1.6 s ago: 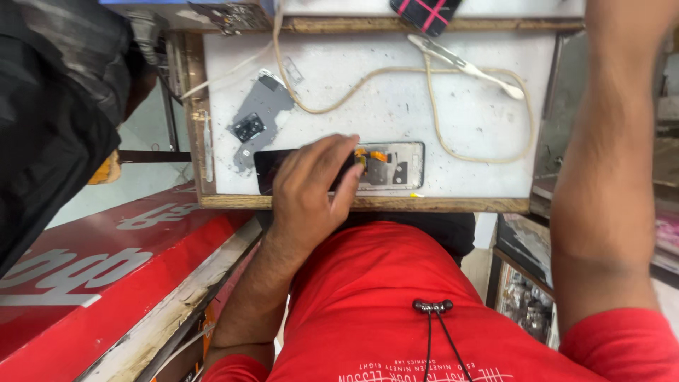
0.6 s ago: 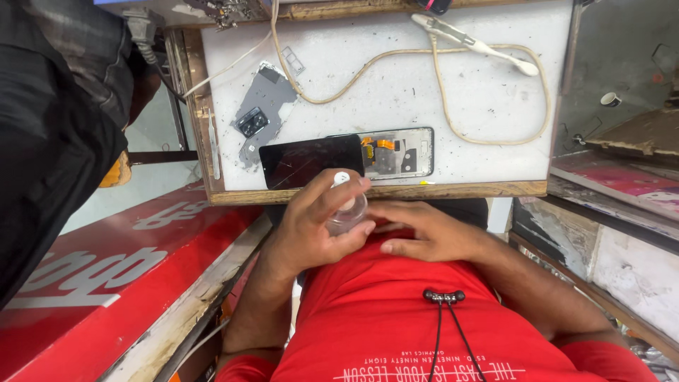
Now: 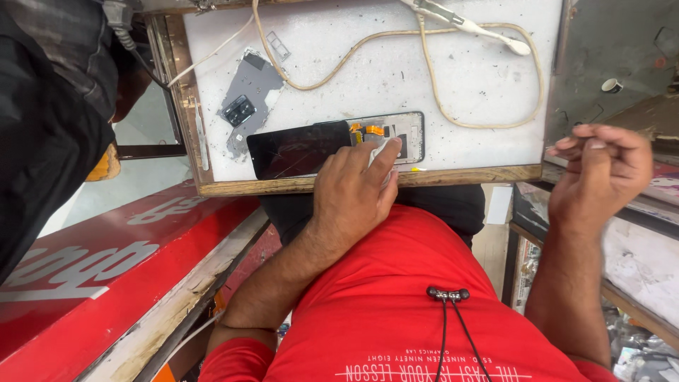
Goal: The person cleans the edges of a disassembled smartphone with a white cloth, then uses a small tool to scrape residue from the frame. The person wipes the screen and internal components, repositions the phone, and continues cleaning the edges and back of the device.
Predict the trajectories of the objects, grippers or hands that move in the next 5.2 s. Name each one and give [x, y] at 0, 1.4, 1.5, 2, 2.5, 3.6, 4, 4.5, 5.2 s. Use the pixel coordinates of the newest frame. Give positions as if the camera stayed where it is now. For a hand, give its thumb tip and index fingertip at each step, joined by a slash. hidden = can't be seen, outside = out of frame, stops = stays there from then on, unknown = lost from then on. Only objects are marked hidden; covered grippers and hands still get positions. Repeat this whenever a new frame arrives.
white toothbrush: [469, 24] [469, 24] [492, 37] [480, 26] [401, 175] [404, 179] [404, 167] [374, 205] [368, 199]
opened smartphone body: [367, 134] [367, 134] [367, 134] [367, 134] [368, 143] [368, 150] [366, 151] [365, 153] [363, 148]
left hand: [395, 175]/[397, 140] outside [484, 15]/outside [435, 87]/[442, 40] [393, 207]/[400, 164] [406, 208]/[407, 161] [405, 202]/[407, 156] [381, 228]/[386, 184] [371, 224]/[366, 185]
right hand: [596, 139]/[597, 136] [490, 168]/[499, 153] [524, 153]/[539, 137] [524, 112]/[521, 94] [418, 170]/[425, 102] [428, 173]/[423, 112] [444, 161]/[425, 106] [439, 146]/[409, 134] [438, 143]/[411, 131]

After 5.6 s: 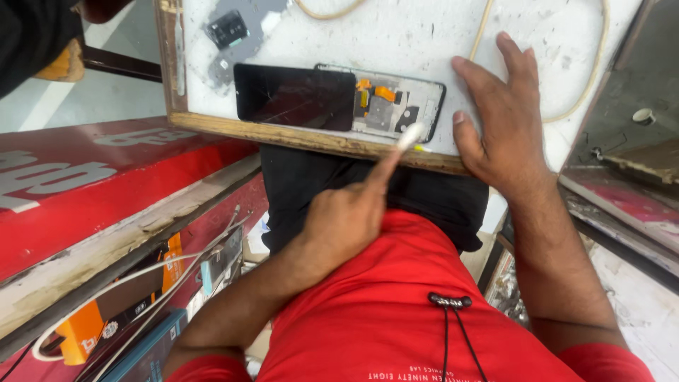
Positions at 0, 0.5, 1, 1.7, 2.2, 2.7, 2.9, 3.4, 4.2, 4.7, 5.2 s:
white toothbrush: [384, 170] [373, 65] [352, 46] [345, 57] [378, 128] [391, 126] [374, 124] [535, 43] outside stops
opened smartphone body: [379, 104] [387, 100] [386, 100] [383, 102] [374, 104] [372, 106] [371, 107] [371, 107] [395, 94] [401, 99] [395, 103]
black phone screen: [295, 98] [295, 98] [295, 98] [295, 98] [295, 98] [295, 98] [295, 98] [286, 87] [405, 99] [412, 103] [406, 104]
left hand: [373, 192]/[380, 146] [356, 67]/[368, 58] [344, 43]/[357, 38] [328, 63]/[332, 56] [367, 161]/[382, 116] [377, 152]/[388, 109] [362, 154]/[372, 112] [325, 131]/[304, 76] [391, 125]/[409, 92] [391, 116]/[408, 94] [390, 134]/[408, 94]
right hand: [460, 114]/[458, 69] [431, 141]/[443, 110] [435, 140]/[442, 112] [434, 143]/[444, 91] [455, 112]/[460, 60] [463, 110]/[467, 58] [469, 111]/[459, 75] [566, 76]/[579, 69] [503, 115]/[500, 93] [441, 133]/[452, 107] [427, 134]/[462, 62]

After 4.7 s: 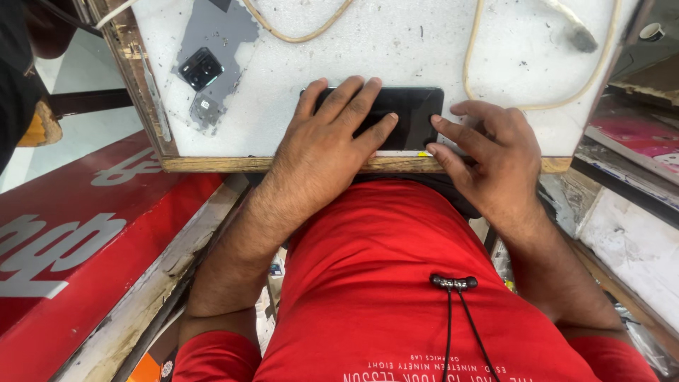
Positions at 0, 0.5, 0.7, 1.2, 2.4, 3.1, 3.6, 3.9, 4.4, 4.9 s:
opened smartphone body: [382, 118] [377, 123] [381, 126] [373, 104] [356, 104] [357, 102] [369, 88] [379, 88] [361, 91] [366, 90]
left hand: [374, 142]/[389, 116] [376, 158]/[389, 117] [374, 142]/[370, 78] [374, 128]/[367, 136] [323, 137]/[314, 110] [319, 127]/[302, 71] [332, 93]/[268, 37] [371, 104]/[313, 24] [364, 110]/[295, 34] [379, 115]/[303, 38]
right hand: [429, 150]/[438, 123] [415, 154]/[443, 79] [411, 157]/[435, 91] [435, 140]/[424, 135] [370, 147]/[354, 89] [372, 156]/[349, 108] [394, 123]/[382, 73] [402, 122]/[399, 71] [411, 140]/[395, 108] [410, 131]/[406, 108]

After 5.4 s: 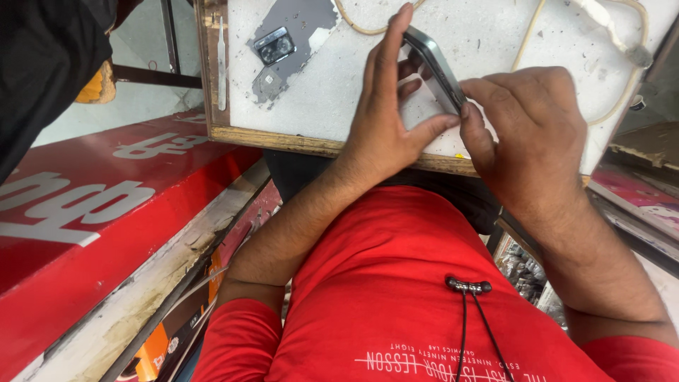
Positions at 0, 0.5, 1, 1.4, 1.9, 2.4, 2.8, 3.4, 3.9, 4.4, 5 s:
opened smartphone body: [438, 74] [455, 77] [455, 80] [458, 80] [473, 87] [470, 95] [489, 104] [448, 85] [431, 91] [431, 87] [424, 87]
black phone screen: [426, 76] [445, 83] [445, 85] [447, 84] [460, 96] [463, 104] [475, 115] [429, 99] [421, 97] [420, 93] [414, 105]
left hand: [463, 123]/[405, 17] [486, 125]/[427, 17] [485, 132]/[435, 17] [484, 130]/[437, 15] [485, 147]/[453, 40] [482, 148]/[444, 73] [502, 162]/[458, 110] [453, 126]/[398, 56] [443, 113]/[395, 50] [436, 97]/[388, 38] [400, 81]/[368, 48]
right hand: [470, 103]/[472, 87] [478, 107]/[488, 103] [480, 107]/[489, 105] [484, 107]/[487, 98] [475, 109]/[499, 90] [466, 133]/[478, 88] [513, 121]/[528, 103] [482, 120]/[498, 110] [467, 121]/[479, 108] [465, 122]/[476, 104] [474, 118]/[485, 95]

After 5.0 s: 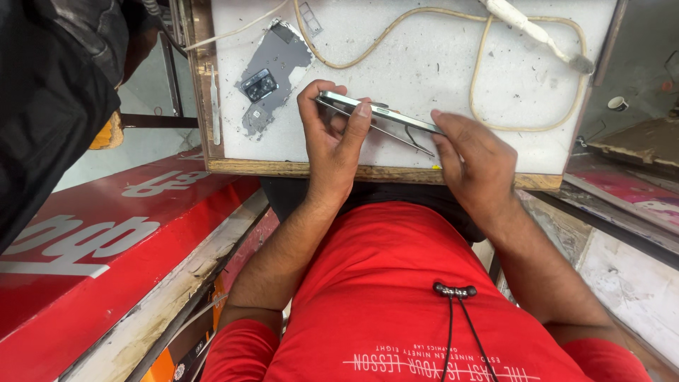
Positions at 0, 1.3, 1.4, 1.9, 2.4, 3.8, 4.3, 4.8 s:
opened smartphone body: [385, 114] [389, 140] [394, 128] [385, 124] [384, 137] [403, 122] [406, 123] [423, 133]
black phone screen: [379, 129] hidden hidden hidden hidden hidden hidden [422, 138]
left hand: [363, 111]/[334, 85] [370, 165]/[344, 77] [362, 157]/[328, 75] [364, 127]/[376, 92] [385, 150]/[382, 102] [394, 151]/[394, 110] [402, 131]/[398, 115] [396, 141]/[391, 116]
right hand: [434, 136]/[437, 116] [410, 205]/[415, 125] [399, 197]/[424, 112] [408, 180]/[409, 145] [405, 188]/[414, 151] [423, 126]/[426, 113] [432, 129]/[443, 101] [454, 144]/[463, 109]

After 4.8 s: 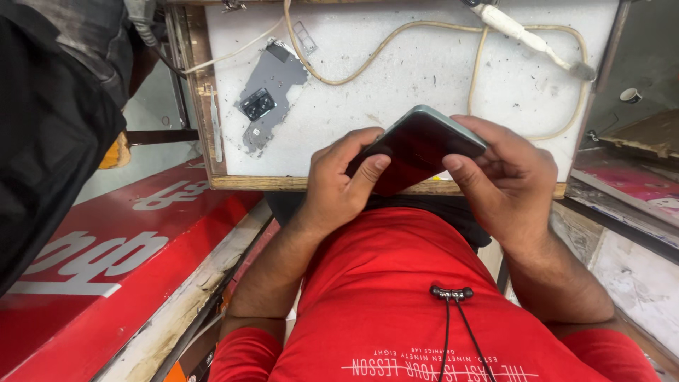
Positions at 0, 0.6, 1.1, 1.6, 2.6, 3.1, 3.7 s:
opened smartphone body: [417, 146] [417, 145] [399, 132] [375, 146] [403, 118] [394, 120] [393, 122]
black phone screen: [417, 152] [415, 148] [393, 132] hidden hidden hidden hidden
left hand: [390, 155]/[385, 131] [390, 156]/[391, 138] [407, 154]/[395, 109] [374, 177]/[360, 75] [368, 168]/[367, 135] [359, 162]/[359, 147] [371, 160]/[367, 151]
right hand: [449, 157]/[458, 121] [446, 157]/[451, 121] [417, 159]/[419, 125] [398, 184]/[416, 179] [409, 122]/[418, 102] [414, 149]/[400, 140] [414, 170]/[391, 143]

